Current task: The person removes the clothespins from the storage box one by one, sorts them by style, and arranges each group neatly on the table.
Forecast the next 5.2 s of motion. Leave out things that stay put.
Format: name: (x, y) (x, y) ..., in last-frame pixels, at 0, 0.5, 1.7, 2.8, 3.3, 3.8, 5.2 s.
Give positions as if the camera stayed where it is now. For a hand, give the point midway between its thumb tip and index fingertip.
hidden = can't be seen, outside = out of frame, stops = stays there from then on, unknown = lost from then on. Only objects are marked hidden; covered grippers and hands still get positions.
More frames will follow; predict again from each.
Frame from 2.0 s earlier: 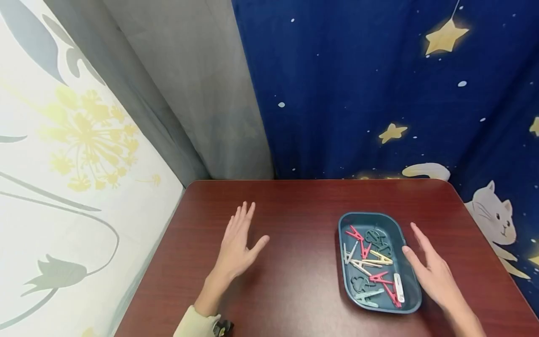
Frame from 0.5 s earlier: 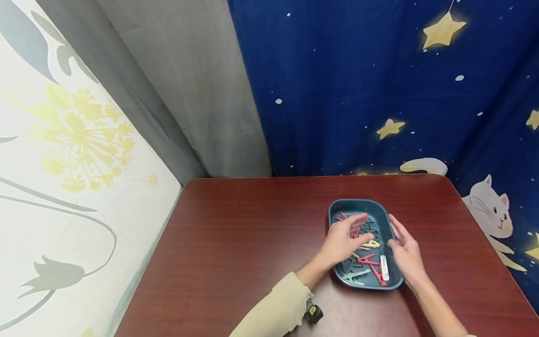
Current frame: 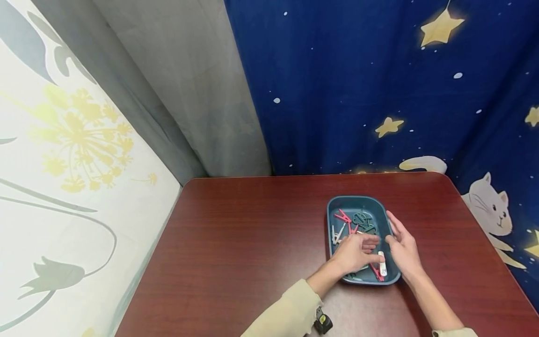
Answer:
white clothespin: (382, 264) (383, 264) (383, 252) (367, 220) (322, 189) (302, 188) (302, 209)
left hand: (379, 249) (383, 258) (381, 255) (359, 217) (312, 189) (291, 188) (287, 202)

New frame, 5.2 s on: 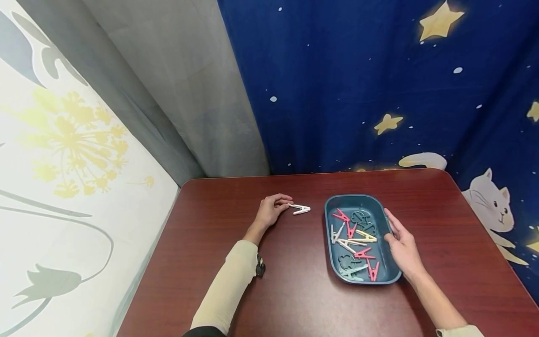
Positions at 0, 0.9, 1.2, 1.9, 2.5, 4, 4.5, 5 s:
left hand: (286, 202) (277, 182) (289, 171) (346, 189) (363, 216) (367, 235) (371, 232) (369, 224)

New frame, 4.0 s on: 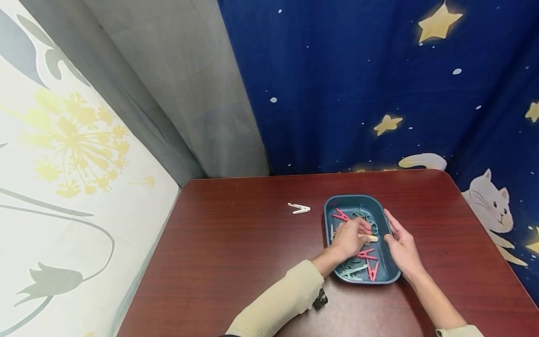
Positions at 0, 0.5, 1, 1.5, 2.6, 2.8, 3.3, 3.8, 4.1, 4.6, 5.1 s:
pale yellow clothespin: (369, 239) (372, 239) (372, 232) (370, 221) (366, 212) (352, 204) (316, 189) (304, 204) (305, 214) (303, 222) (303, 224)
left hand: (367, 235) (370, 232) (369, 224) (364, 216) (352, 210) (337, 203) (302, 192) (288, 201) (287, 209) (285, 215) (286, 217)

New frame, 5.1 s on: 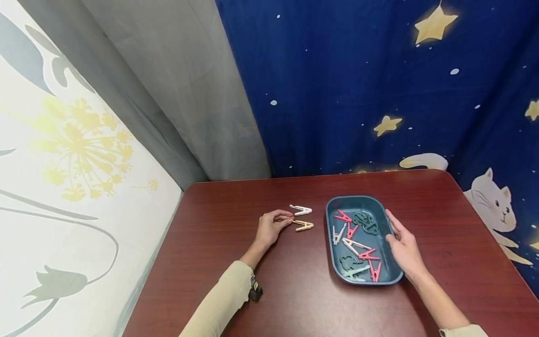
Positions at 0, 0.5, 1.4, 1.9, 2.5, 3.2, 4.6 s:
left hand: (288, 218) (287, 218) (278, 189) (309, 184) (345, 197) (367, 219) (366, 245)

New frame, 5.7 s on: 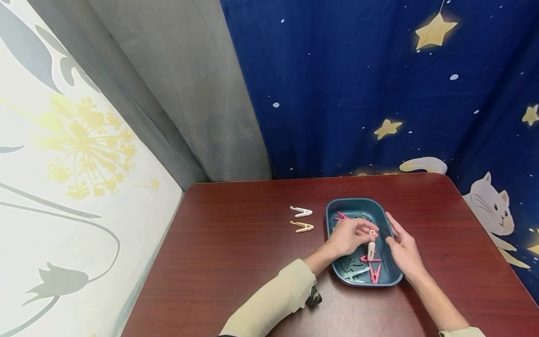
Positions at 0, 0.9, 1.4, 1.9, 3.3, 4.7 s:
pinkish beige clothespin: hidden (372, 234) (341, 218) (316, 224) (304, 245) (305, 243)

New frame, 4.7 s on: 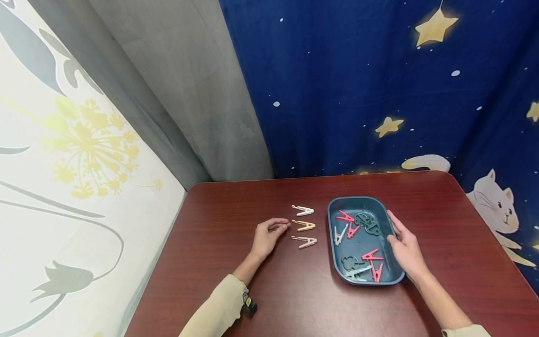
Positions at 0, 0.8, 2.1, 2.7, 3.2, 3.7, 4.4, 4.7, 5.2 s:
mint green clothespin: (357, 274) (357, 274) (357, 274) (357, 274) (353, 274) (361, 274) (374, 259) (372, 242) (345, 230)
left hand: (283, 224) (319, 196) (375, 259) (374, 271) (371, 276) (377, 268) (374, 246) (358, 229) (323, 223)

